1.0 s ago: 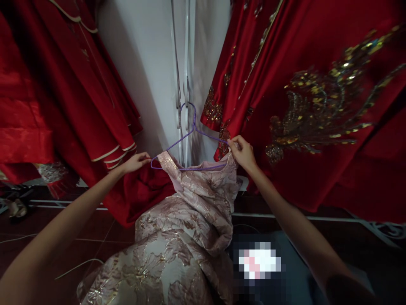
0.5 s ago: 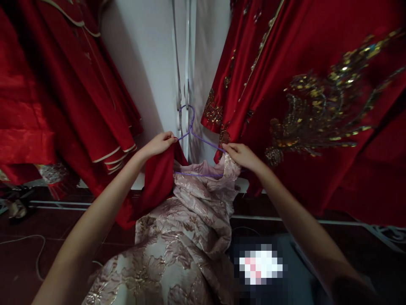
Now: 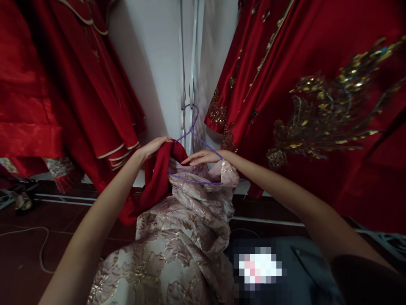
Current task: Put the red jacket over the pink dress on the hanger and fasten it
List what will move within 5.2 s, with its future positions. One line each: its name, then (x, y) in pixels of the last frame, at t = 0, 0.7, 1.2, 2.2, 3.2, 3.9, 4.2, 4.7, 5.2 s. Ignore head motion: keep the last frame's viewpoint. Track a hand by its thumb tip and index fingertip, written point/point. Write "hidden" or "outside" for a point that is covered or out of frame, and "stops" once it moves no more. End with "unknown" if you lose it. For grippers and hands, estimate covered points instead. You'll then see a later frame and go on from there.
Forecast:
red jacket: (159, 176) (195, 156) (198, 157) (195, 168) (195, 170) (195, 165) stops
pink brocade dress: (184, 239) (183, 230) (184, 242) stops
purple hanger: (192, 147) (193, 143) (195, 143) (195, 135) stops
left hand: (171, 140)/(175, 144) (174, 149)/(170, 156) (178, 156)/(175, 158) (192, 180)/(190, 171) (197, 180)/(197, 179) (197, 178)/(197, 178) (198, 176)/(200, 178) stops
right hand: (192, 166)/(187, 166) (245, 146)/(239, 140) (232, 150)/(233, 156) (202, 180)/(200, 173) (200, 178)/(200, 170) (198, 176)/(198, 169) (200, 174)/(198, 167) (200, 174)/(198, 167) (198, 170)/(198, 165)

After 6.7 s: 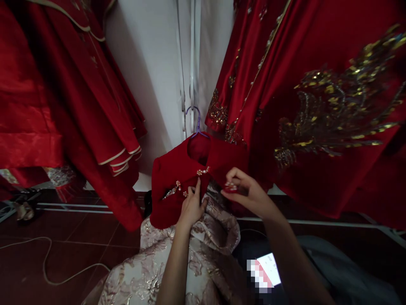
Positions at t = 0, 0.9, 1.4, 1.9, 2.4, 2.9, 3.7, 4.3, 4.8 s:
left hand: (208, 201)/(202, 184) (176, 192)/(174, 186) (178, 193)/(176, 185) (179, 190)/(177, 185) (176, 190)/(177, 186) (178, 189)/(177, 185) (176, 189)/(176, 186) (186, 202)/(186, 197) (182, 201)/(183, 197)
right hand: (222, 192)/(230, 186) (181, 189)/(182, 185) (183, 187)/(184, 186) (183, 188)/(183, 185) (182, 186)/(182, 183) (183, 186)/(182, 183) (181, 184)/(181, 183) (204, 205)/(206, 201) (183, 187)/(188, 188)

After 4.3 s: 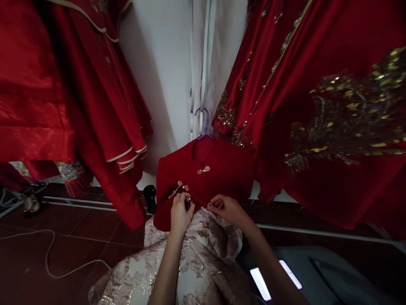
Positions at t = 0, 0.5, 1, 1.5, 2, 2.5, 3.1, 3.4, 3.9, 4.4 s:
right hand: (210, 208)/(211, 204) (190, 187)/(194, 189) (191, 197)/(195, 197) (191, 197)/(195, 197) (192, 196)/(194, 196) (200, 200)/(204, 196) (199, 201)/(198, 197) stops

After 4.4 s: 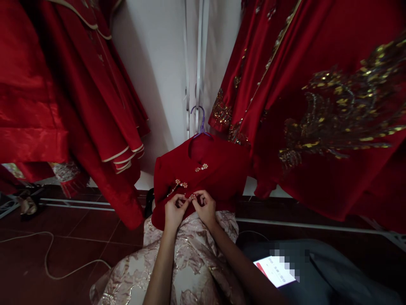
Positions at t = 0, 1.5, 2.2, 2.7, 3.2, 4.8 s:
red jacket: (202, 175) (202, 176) (203, 174) (207, 175) (214, 175) (166, 192)
pink brocade dress: (188, 258) (188, 258) (188, 258) (188, 258) (188, 258) (198, 231)
purple hanger: (202, 134) (202, 134) (202, 134) (202, 134) (202, 134) (201, 144)
left hand: (190, 201)/(187, 199) (181, 183)/(184, 182) (190, 178)/(191, 178) (206, 168)/(205, 167) (201, 164)/(202, 162) (164, 180)/(163, 181)
right hand: (195, 199)/(195, 196) (200, 201)/(198, 199) (200, 201)/(199, 200) (200, 201)/(199, 200) (204, 158)/(207, 150) (239, 160)/(247, 165)

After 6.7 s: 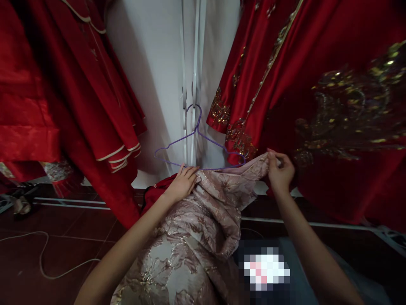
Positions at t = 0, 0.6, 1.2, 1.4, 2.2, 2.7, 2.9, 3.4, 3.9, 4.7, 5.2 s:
red jacket: (156, 193) (156, 193) (156, 193) (156, 193) (156, 193) (156, 193) (158, 193) (162, 192) hidden (205, 158) (203, 154)
pink brocade dress: (192, 240) (192, 238) (201, 239) (201, 240) (193, 238) (191, 239) (195, 237) (195, 238) (205, 239) (199, 237) (201, 231)
purple hanger: (197, 142) (197, 142) (206, 142) (205, 142) (206, 141) (202, 143) (202, 142) (202, 143) (199, 145) stops
left hand: (198, 182)/(199, 180) (200, 184)/(202, 183) (216, 183)/(219, 186) (217, 183)/(220, 185) (159, 167)/(161, 169) (163, 156)/(166, 158) unknown
right hand: (273, 155)/(270, 154) (275, 152)/(271, 151) (249, 143)/(249, 143) (243, 143)/(242, 143) (241, 139)/(245, 140) (236, 146)/(239, 147) (236, 146)/(239, 146) (235, 146)/(239, 147) (233, 152)/(240, 163) (195, 174)/(197, 173) (232, 143)/(227, 139)

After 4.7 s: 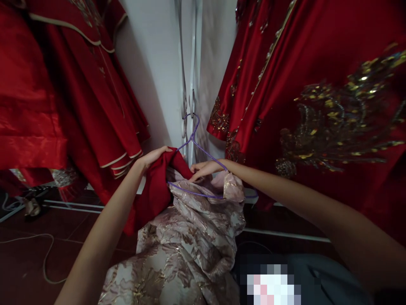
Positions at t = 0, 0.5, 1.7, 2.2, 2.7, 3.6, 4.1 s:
red jacket: (182, 173) (189, 166) (192, 172) (196, 180) stops
pink brocade dress: (189, 247) (187, 241) (180, 264) stops
purple hanger: (193, 154) (194, 153) (196, 150) (195, 145) stops
right hand: (192, 182)/(194, 181) (229, 151)/(224, 148) (196, 172)/(200, 173) (201, 180)/(199, 178) (198, 185)/(197, 179) (199, 185)/(196, 174) (198, 186)/(193, 172)

